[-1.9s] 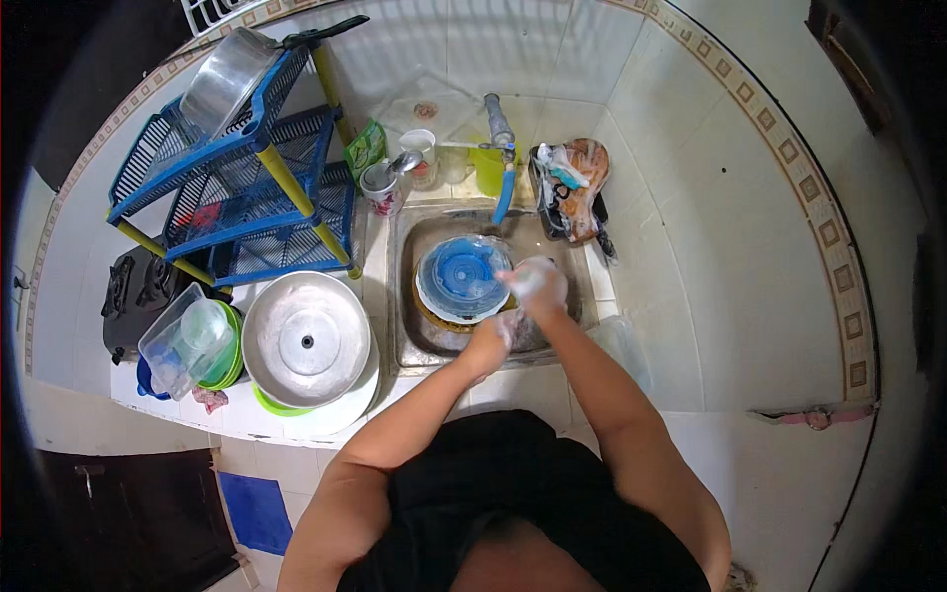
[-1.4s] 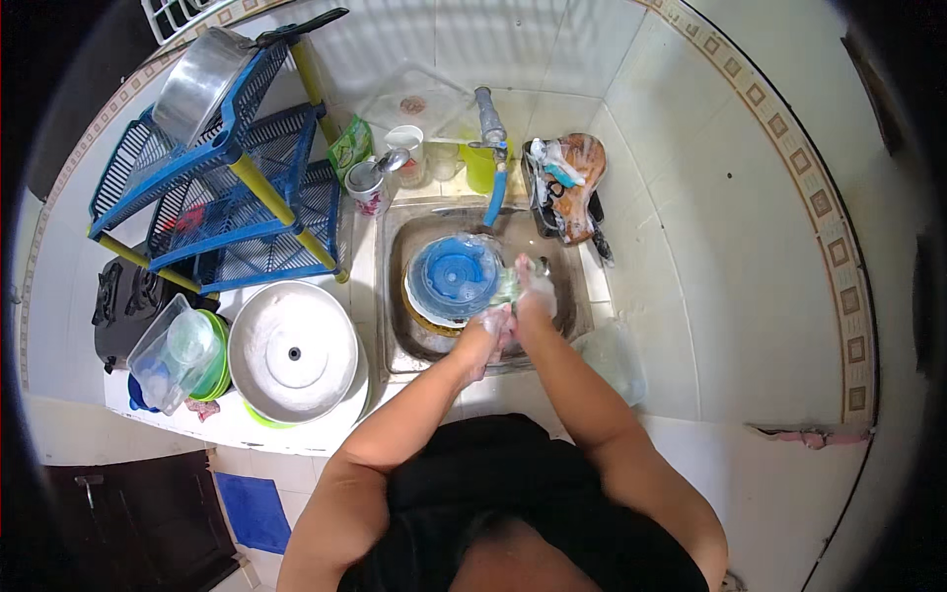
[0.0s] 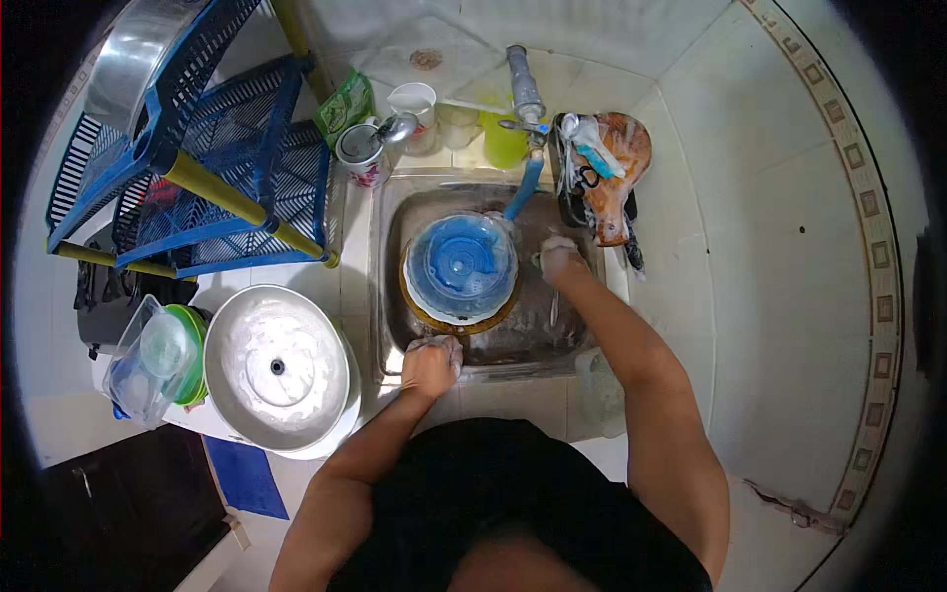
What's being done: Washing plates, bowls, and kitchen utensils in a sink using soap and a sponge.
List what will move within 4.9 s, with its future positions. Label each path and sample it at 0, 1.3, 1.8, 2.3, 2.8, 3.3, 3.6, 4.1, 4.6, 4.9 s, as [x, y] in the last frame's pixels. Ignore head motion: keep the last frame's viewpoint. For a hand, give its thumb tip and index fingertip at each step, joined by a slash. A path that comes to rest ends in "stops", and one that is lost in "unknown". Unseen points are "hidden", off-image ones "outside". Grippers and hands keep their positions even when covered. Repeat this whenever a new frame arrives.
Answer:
green sponge: [542, 260] [514, 269] [545, 268] [502, 297] [575, 226] [527, 221] [424, 305] [368, 364] [343, 356] [393, 366]
metal pot lid with black knob: [277, 366] [277, 366] [277, 366] [277, 366] [277, 366] [277, 366] [277, 366] [281, 340] [259, 307] [263, 302]
lime green plastic plate: [253, 441] [253, 441] [253, 441] [253, 441] [253, 441] [253, 441] [253, 441] [253, 441] [291, 400] [330, 396]
metal spoon: [555, 306] [503, 294] [517, 275] [508, 251] hidden hidden hidden hidden hidden hidden
left hand: [456, 351]/[450, 351] [502, 327]/[514, 321] [504, 335]/[515, 322] [495, 321]/[500, 332] [486, 344]/[490, 350] [467, 338]/[473, 340] [436, 368]/[435, 353] [220, 373]/[200, 354] [204, 362]/[192, 344] [212, 355]/[200, 338]
right hand: [545, 264]/[546, 260] [502, 287]/[498, 266] [535, 241]/[537, 238] [507, 285]/[499, 284] [567, 201]/[567, 203] [511, 230]/[518, 216] [422, 320]/[421, 299] [370, 377]/[359, 363] [356, 371]/[350, 367] [400, 386]/[385, 380]

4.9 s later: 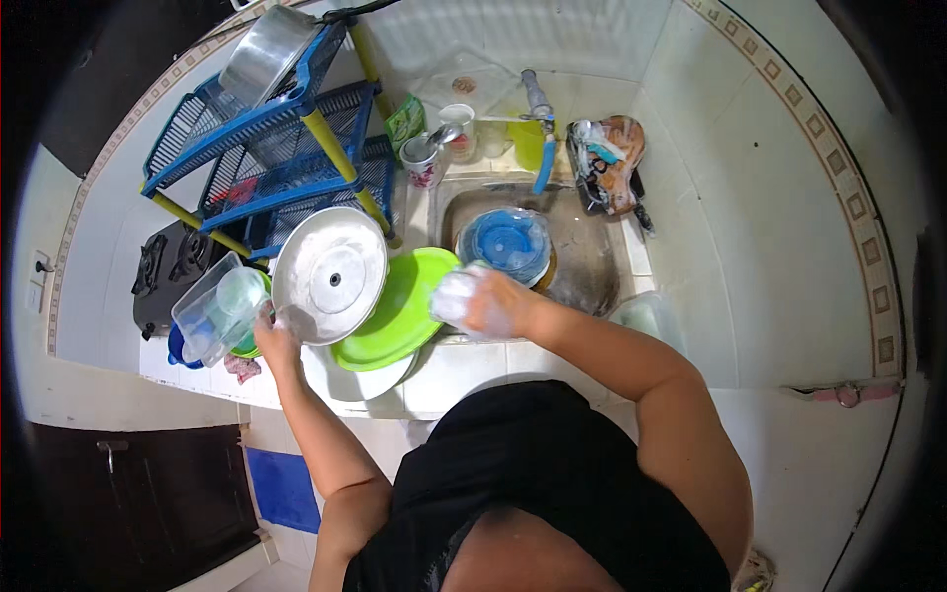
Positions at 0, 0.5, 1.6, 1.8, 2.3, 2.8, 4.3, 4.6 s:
green sponge: [450, 299] [658, 279] [590, 252] [615, 286] [638, 206] [652, 177] [655, 326] [635, 274]
metal pot lid with black knob: [331, 277] [390, 263] [505, 269] [541, 262] [627, 145] [603, 138] stops
lime green plastic plate: [397, 309] [597, 229] [627, 168] stops
left hand: [281, 310]/[271, 299] [330, 285]/[324, 270] [443, 265]/[439, 251] [473, 232]/[477, 235] [481, 263]/[484, 261] [481, 283]/[485, 280] [473, 249]/[458, 225] [474, 243]/[461, 222]
right hand: [455, 318]/[443, 311] [638, 279]/[646, 266] [590, 256]/[578, 242] [604, 299]/[599, 284] [644, 175]/[646, 176] [619, 158]/[661, 155] [666, 318]/[660, 312] [654, 263]/[633, 259]

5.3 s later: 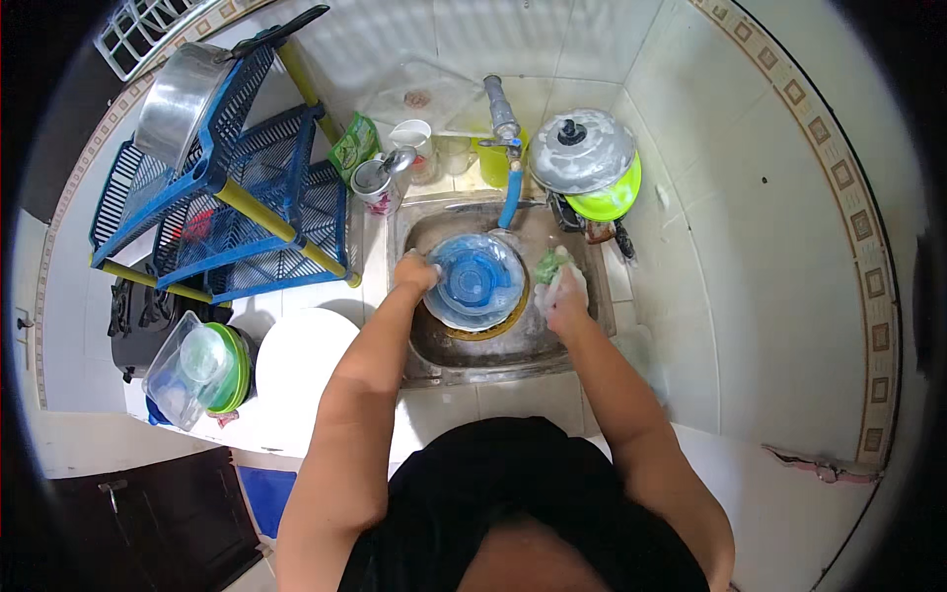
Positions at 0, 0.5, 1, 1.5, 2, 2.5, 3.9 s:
green sponge: [550, 268] [526, 255] [481, 306] [509, 295] [490, 293] [533, 256] [473, 293]
clear glass plate: [476, 278] [482, 291] [471, 337] [460, 358] [489, 398] [492, 384] [502, 393]
left hand: [435, 270]/[420, 259] [428, 262]/[425, 254] [418, 274]/[426, 267] [416, 276]/[426, 270] [475, 298]/[462, 283] [450, 281]/[462, 280] [441, 281]/[464, 289]
right hand: [565, 256]/[554, 267] [519, 249]/[528, 236] [481, 313]/[466, 289] [505, 300]/[504, 279] [500, 276]/[492, 273] [518, 270]/[532, 247] [467, 319]/[477, 274]

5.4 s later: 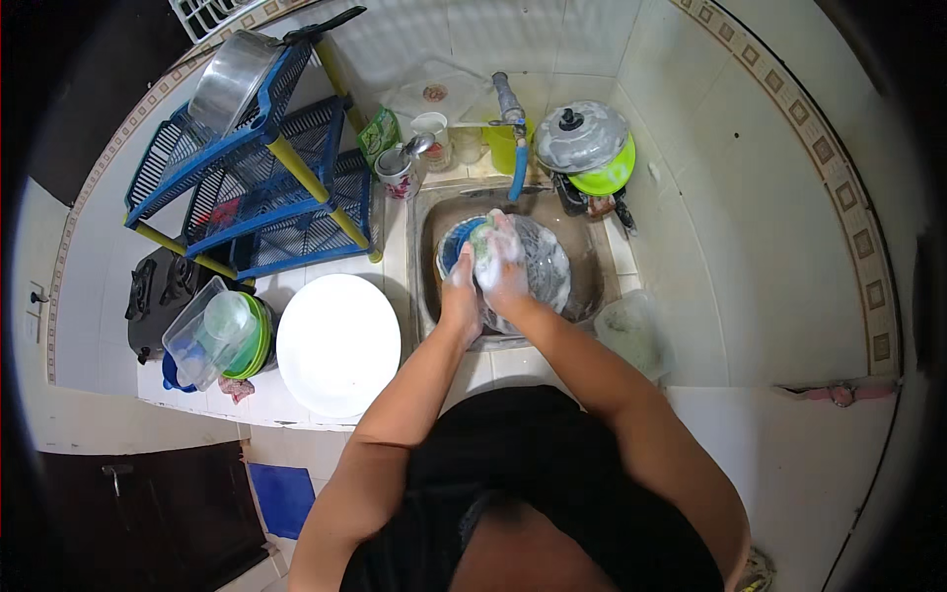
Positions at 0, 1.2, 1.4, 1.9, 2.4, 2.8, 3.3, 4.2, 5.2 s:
green sponge: [482, 246] [465, 278] [488, 283] [467, 301] [578, 208] [474, 239] [476, 215] [489, 192] [463, 282]
clear glass plate: [521, 274] [504, 273] [481, 278] [499, 268] [518, 238] [506, 220] [507, 225] [506, 250] [475, 250]
left hand: [459, 248]/[483, 244] [433, 248]/[467, 254] [421, 248]/[453, 251] [431, 245]/[463, 250] [447, 221]/[480, 227] [439, 213]/[471, 227] [449, 215]/[482, 230] [459, 221]/[476, 233] [410, 229]/[439, 227]
right hand: [476, 267]/[478, 239] [468, 286]/[458, 263] [503, 297]/[487, 281] [483, 317]/[467, 299] [551, 210]/[551, 212] [478, 263]/[474, 243] [495, 223]/[497, 208] [497, 209]/[496, 194] [481, 296]/[473, 286]

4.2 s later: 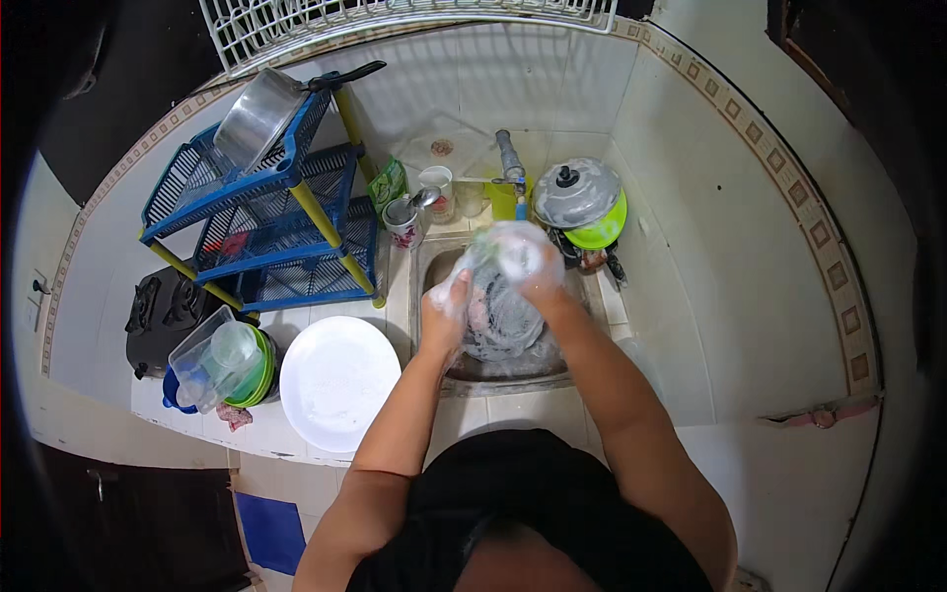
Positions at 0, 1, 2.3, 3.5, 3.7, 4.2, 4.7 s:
green sponge: [493, 246] [465, 329] [461, 335] [491, 299] [456, 353] [579, 345] [616, 370]
clear glass plate: [506, 300] [477, 300] [481, 307] [514, 344] [490, 332] [363, 364] [341, 375]
left hand: [464, 272]/[479, 284] [417, 277]/[444, 276] [425, 280]/[456, 276] [468, 308]/[488, 305] [440, 308]/[462, 307] [305, 354]/[320, 343] [295, 380]/[293, 386]
right hand: [499, 262]/[499, 247] [482, 343]/[475, 333] [478, 348]/[472, 337] [489, 325]/[493, 300] [470, 384]/[462, 355] [577, 351]/[576, 344] [622, 377]/[621, 365]

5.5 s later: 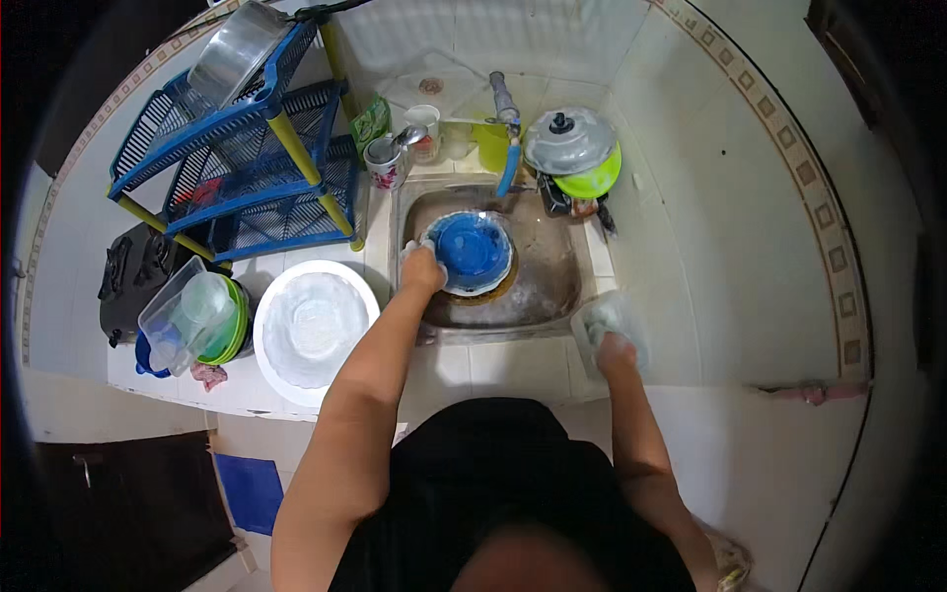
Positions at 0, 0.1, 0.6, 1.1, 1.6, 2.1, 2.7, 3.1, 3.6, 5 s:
green sponge: [605, 329] [607, 340] [610, 343] [621, 312] [464, 291] [481, 290] [507, 242] [488, 275] [465, 227] [452, 295]
clear glass plate: [468, 250] [470, 248] [471, 243] [473, 242] [463, 253] [459, 267] [485, 276] [469, 282] [492, 298] [470, 270]
left hand: [438, 263]/[430, 251] [432, 263]/[424, 248] [440, 257]/[419, 240] [454, 236]/[451, 230] [433, 239]/[442, 232] [421, 242]/[433, 239] [435, 240]/[443, 238] [422, 240]/[435, 241] [438, 241]/[451, 243] [413, 236]/[435, 243]
right hand: [602, 346]/[604, 342] [602, 348]/[603, 345] [604, 356]/[604, 351] [608, 314]/[613, 307] [462, 304]/[455, 291] [469, 298]/[459, 285] [487, 255]/[484, 224] [490, 288]/[478, 268] [468, 249]/[455, 229] [461, 308]/[448, 274]

